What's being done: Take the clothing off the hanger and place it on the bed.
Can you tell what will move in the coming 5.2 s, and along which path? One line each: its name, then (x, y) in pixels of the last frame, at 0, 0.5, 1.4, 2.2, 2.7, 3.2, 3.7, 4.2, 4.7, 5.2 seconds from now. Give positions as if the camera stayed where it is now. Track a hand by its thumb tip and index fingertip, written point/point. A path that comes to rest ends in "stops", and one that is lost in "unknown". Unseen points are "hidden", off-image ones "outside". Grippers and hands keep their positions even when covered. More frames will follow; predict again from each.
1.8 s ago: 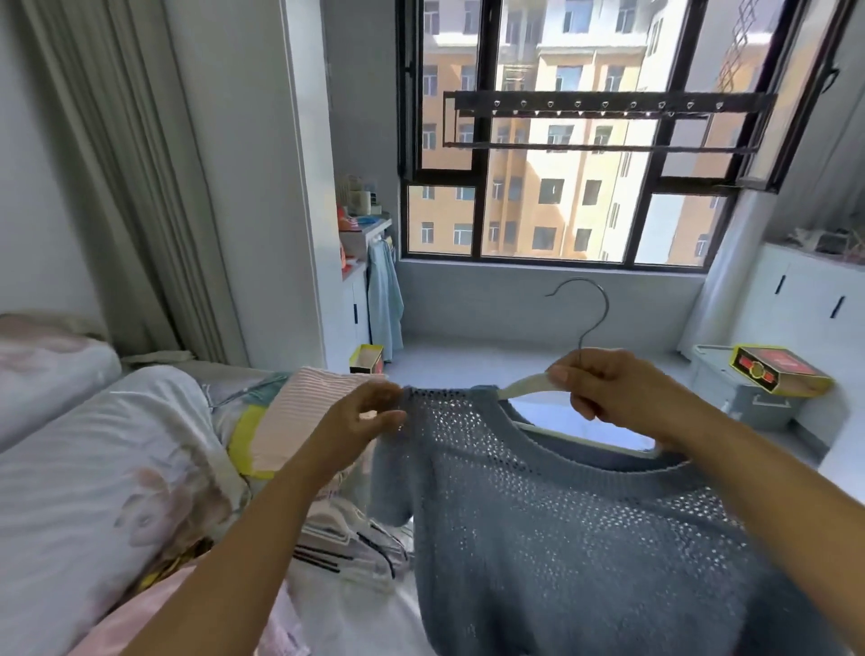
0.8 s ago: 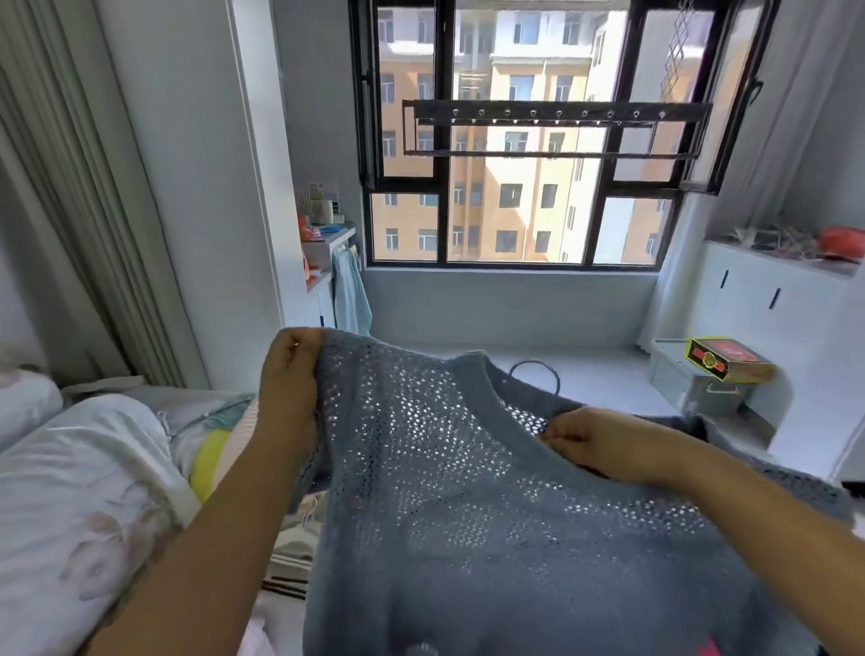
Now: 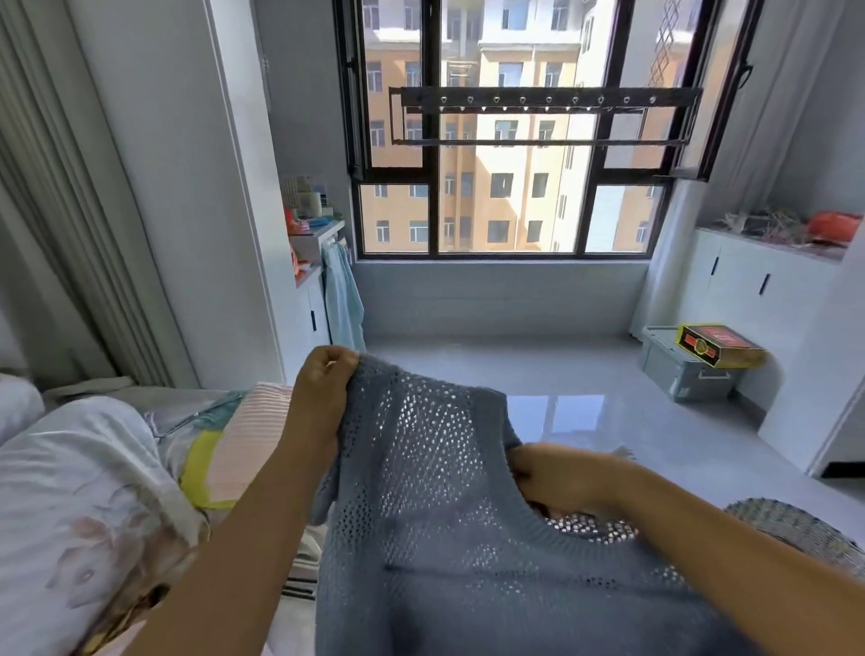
blue knit sweater: (500, 568) (514, 568) (490, 559) (455, 530) (444, 553) (448, 555) (464, 543) (400, 562) (288, 589) outside
white hanger with black grips: hidden hidden (580, 486) (529, 447) (527, 466) (531, 454) (481, 434) (524, 429) (599, 390) (369, 499)
left hand: (357, 351)/(361, 354) (451, 390)/(459, 399) (409, 383)/(421, 399) (371, 359)/(386, 365) (418, 402)/(403, 414) (380, 399)/(376, 417) (370, 404)/(358, 414) (408, 412)/(385, 391) (266, 413)/(255, 425) (32, 453)/(19, 478)
right hand: (513, 480)/(504, 494) (510, 485)/(512, 496) (617, 494)/(602, 492) (578, 448)/(576, 445) (556, 456)/(549, 452) (576, 456)/(578, 453) (537, 420)/(566, 407) (601, 375)/(634, 361) (739, 404)/(754, 427) (463, 516)/(472, 528)

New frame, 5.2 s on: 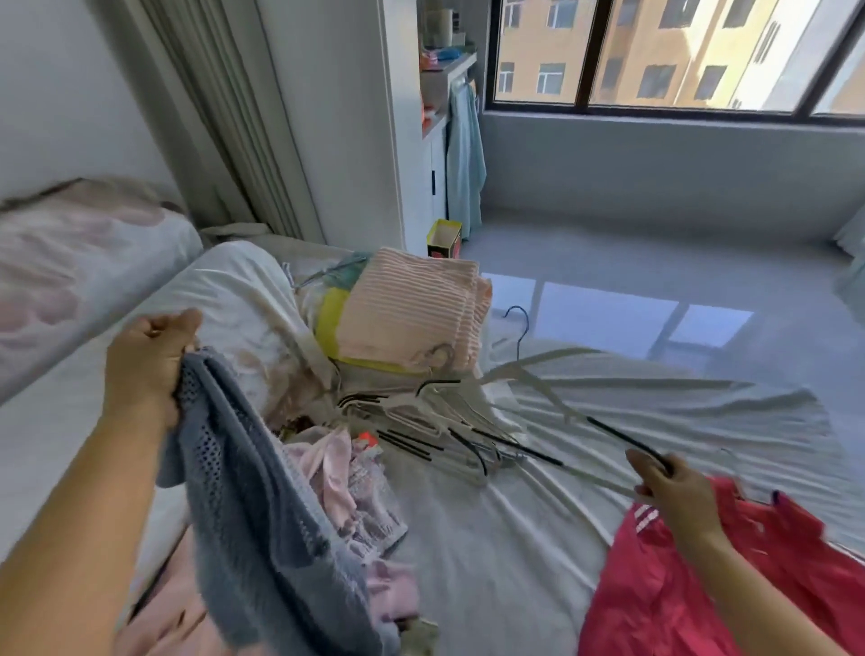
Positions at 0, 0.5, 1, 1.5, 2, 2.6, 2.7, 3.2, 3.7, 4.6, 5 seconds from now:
blue knit sweater: (264, 521) (304, 490) (313, 504) stops
white hanger with black grips: (520, 408) (407, 404) (412, 422) stops
red hooded jacket with white stripes: (723, 588) (723, 588) (723, 588) (723, 588) outside outside outside (755, 632) outside outside (273, 640)
pale green wire hanger: (745, 494) (745, 494) (745, 494) (745, 494) (750, 498) outside outside outside outside outside (649, 352)
left hand: (191, 304)/(183, 330) (330, 505)/(304, 491) (337, 517)/(304, 494) (528, 537)/(517, 529) outside (796, 628)/(733, 546) (854, 649)/(809, 605) (826, 541)/(819, 508) (534, 609)/(556, 497) outside (155, 491)/(166, 499)
right hand: (640, 457)/(648, 473) (470, 431)/(474, 443) (473, 477)/(488, 459) (733, 610)/(737, 609) (761, 523)/(759, 494) outside outside outside outside outside (753, 342)/(717, 370)

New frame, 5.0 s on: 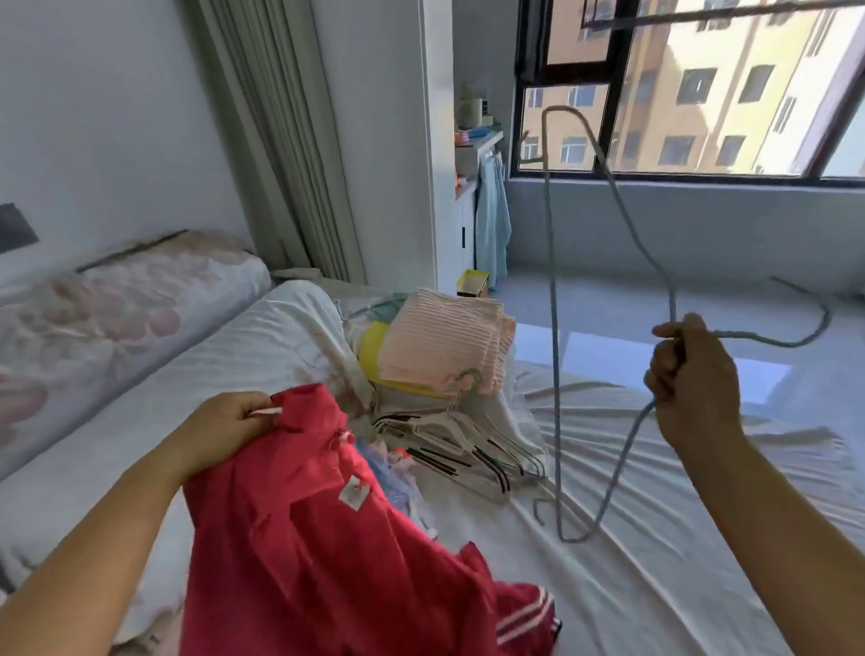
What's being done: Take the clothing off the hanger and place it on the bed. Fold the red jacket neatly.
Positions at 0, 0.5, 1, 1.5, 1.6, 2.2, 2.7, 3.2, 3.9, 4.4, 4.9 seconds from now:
red hooded jacket with white stripes: (338, 561) (321, 486) (317, 513) (329, 461) (341, 450) (703, 524) outside outside outside outside outside
pale green wire hanger: (622, 331) (452, 424) (448, 445) stops
left hand: (275, 420)/(286, 421) (341, 481)/(324, 454) (328, 484)/(310, 485) (323, 369)/(334, 354) (330, 353)/(343, 336) (554, 375)/(600, 374) (729, 348)/(743, 340) outside outside outside (787, 646)/(768, 635)
right hand: (685, 317)/(659, 333) (465, 404)/(461, 411) (431, 461)/(445, 452) (383, 505)/(388, 523) (390, 489)/(390, 519) outside outside outside outside outside (789, 623)/(798, 627)

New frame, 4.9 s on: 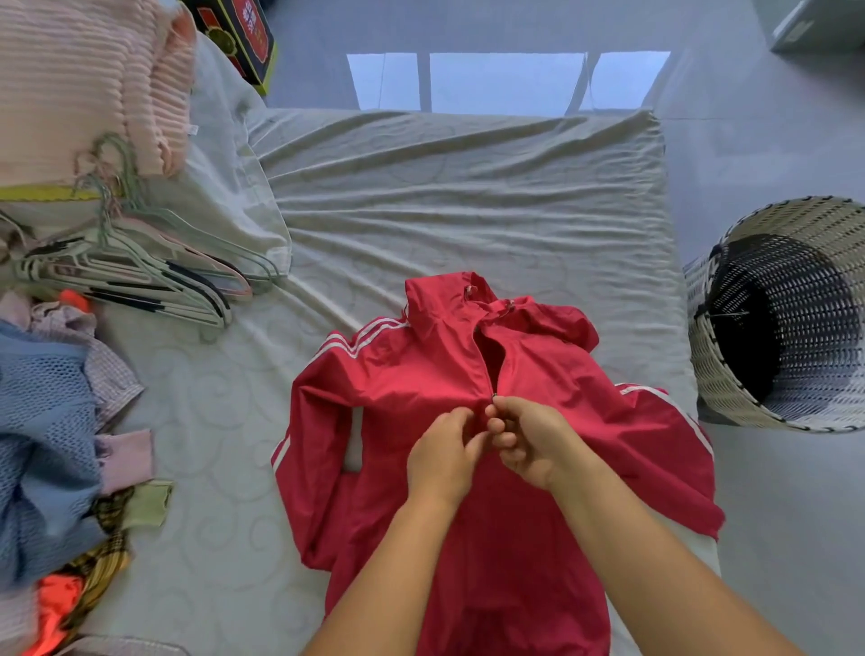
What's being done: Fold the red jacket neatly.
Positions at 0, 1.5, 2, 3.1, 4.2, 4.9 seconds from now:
red hooded jacket with white stripes: (480, 487) (489, 440) (524, 193) (491, 322) (428, 272) outside
left hand: (487, 426)/(476, 414) (379, 325)/(381, 320) unknown
right hand: (490, 402)/(489, 413) (621, 368)/(621, 375) unknown

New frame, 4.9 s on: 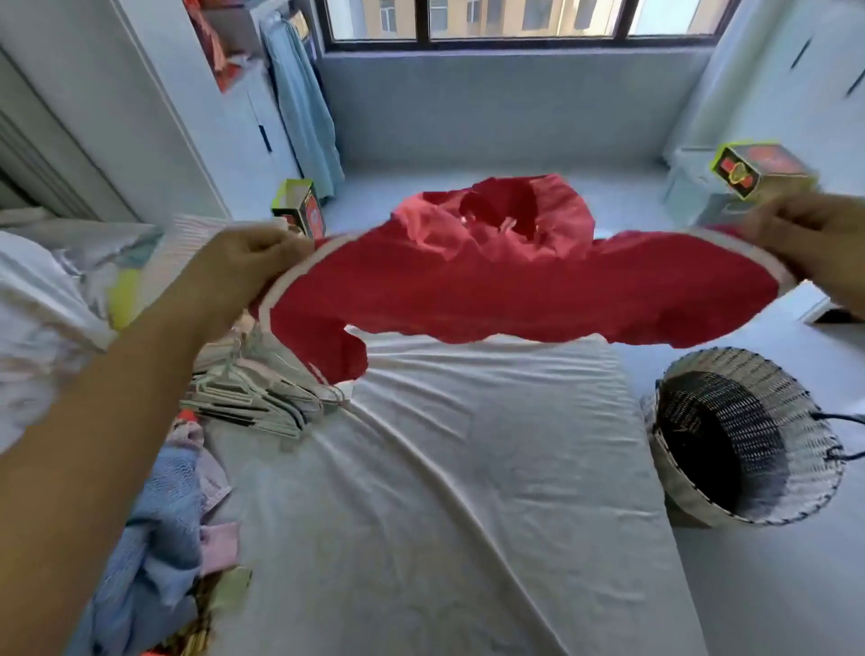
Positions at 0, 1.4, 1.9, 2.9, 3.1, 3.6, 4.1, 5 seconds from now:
red hooded jacket with white stripes: (507, 284) (483, 500) (482, 502) (480, 496) (476, 492) (479, 497) stops
left hand: (319, 229)/(322, 247) (408, 554)/(417, 533) (413, 545)/(394, 538) (465, 639)/(442, 580) (475, 631)/(455, 577) (473, 586)/(474, 566) (511, 572)/(506, 535) (490, 520)/(492, 518)
right hand: (740, 202)/(730, 219) (555, 544)/(541, 526) (464, 533)/(455, 521) (454, 503)/(450, 500) (456, 509)/(456, 498) (511, 535)/(526, 519) (511, 530)/(516, 516) (517, 515)/(521, 519)

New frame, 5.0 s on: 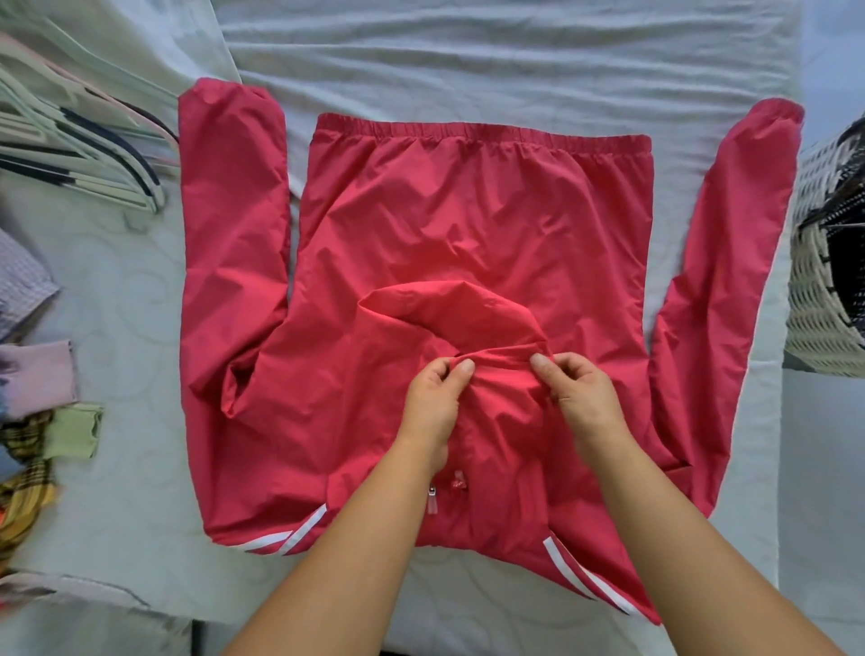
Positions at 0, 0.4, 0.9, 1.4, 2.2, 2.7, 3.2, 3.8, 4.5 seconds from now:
red hooded jacket with white stripes: (473, 331) (471, 326) (470, 325) (470, 327) (470, 327) (470, 327) (470, 327) (470, 327) (416, 332)
left hand: (478, 367)/(481, 367) (524, 333)/(518, 337) (454, 330)/(452, 316) (427, 392)/(417, 333) (435, 494)/(431, 463) (455, 480)/(442, 444) (442, 429)/(427, 370) (293, 424)/(281, 391) (184, 402)/(224, 385)
right hand: (527, 361)/(535, 370) (529, 364)/(537, 357) (547, 318)/(552, 311) (449, 379)/(478, 333) (473, 429)/(489, 386) (467, 413)/(483, 369) (454, 377)/(477, 338) (370, 367)/(402, 341) (283, 338)/(320, 316)

